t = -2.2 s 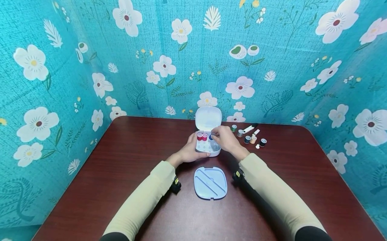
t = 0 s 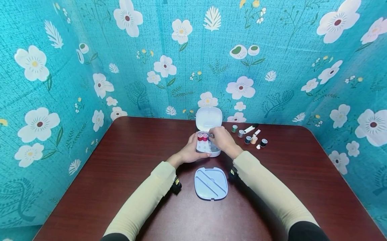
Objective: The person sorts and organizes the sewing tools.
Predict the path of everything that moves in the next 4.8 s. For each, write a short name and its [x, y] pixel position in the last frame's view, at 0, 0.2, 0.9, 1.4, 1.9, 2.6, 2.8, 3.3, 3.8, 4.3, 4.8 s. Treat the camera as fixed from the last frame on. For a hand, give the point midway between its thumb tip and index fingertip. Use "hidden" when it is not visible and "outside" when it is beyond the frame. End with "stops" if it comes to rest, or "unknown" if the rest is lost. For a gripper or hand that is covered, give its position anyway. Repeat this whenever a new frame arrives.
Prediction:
right hand: [212, 137] [212, 137] [216, 135] [220, 135] [224, 135] [231, 137] [233, 138] [236, 139] [240, 140] [244, 141] [251, 141]

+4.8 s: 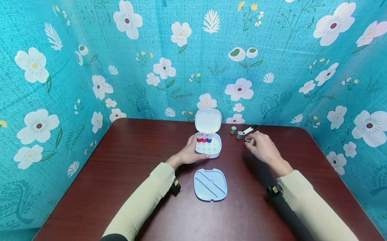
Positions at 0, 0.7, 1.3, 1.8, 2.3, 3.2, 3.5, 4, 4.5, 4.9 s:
black thread spool: [263, 143] [263, 143] [263, 143] [263, 143] [263, 143] [261, 145] [262, 145] [258, 146] [252, 145] [246, 144]
right hand: [250, 142] [256, 142] [260, 141] [263, 141] [265, 142] [267, 141] [268, 142] [264, 142] [258, 142] [252, 140]

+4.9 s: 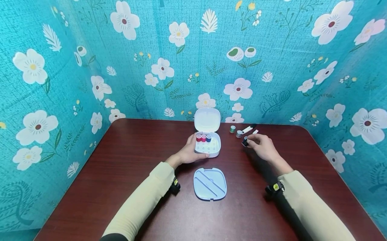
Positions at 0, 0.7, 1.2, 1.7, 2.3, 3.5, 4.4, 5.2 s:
black thread spool: [245, 143] [237, 142] [229, 141] [224, 142] [219, 141] [215, 138] stops
right hand: [251, 140] [243, 138] [234, 138] [229, 139] [224, 139] [218, 136] stops

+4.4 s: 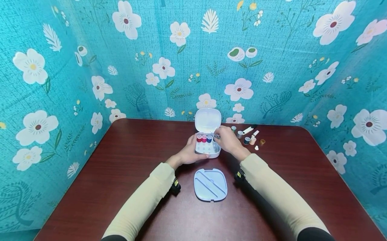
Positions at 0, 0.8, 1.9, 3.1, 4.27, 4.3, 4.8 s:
right hand: [217, 137] [217, 137] [216, 139] [218, 139] [227, 144] [227, 144] [233, 146]

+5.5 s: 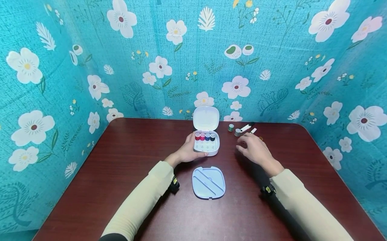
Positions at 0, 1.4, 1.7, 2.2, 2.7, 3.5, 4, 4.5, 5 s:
dark teal thread spool: [244, 138] [244, 138] [244, 138] [244, 138] [245, 139] [242, 138] [240, 138] [234, 140] [230, 140]
right hand: [241, 145] [252, 142] [251, 142] [250, 142] [249, 139] [244, 137] [243, 136] [238, 137] [235, 137]

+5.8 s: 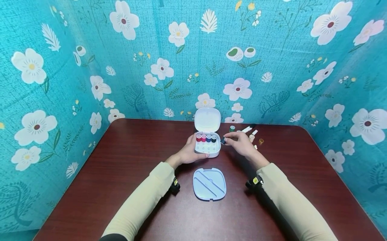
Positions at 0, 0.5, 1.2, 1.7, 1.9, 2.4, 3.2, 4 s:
dark teal thread spool: [224, 141] [221, 140] [215, 140] [211, 139] [209, 140] [207, 139] [201, 141] [199, 142]
right hand: [228, 138] [225, 137] [219, 136] [215, 136] [214, 136] [211, 137] [206, 138] [203, 140]

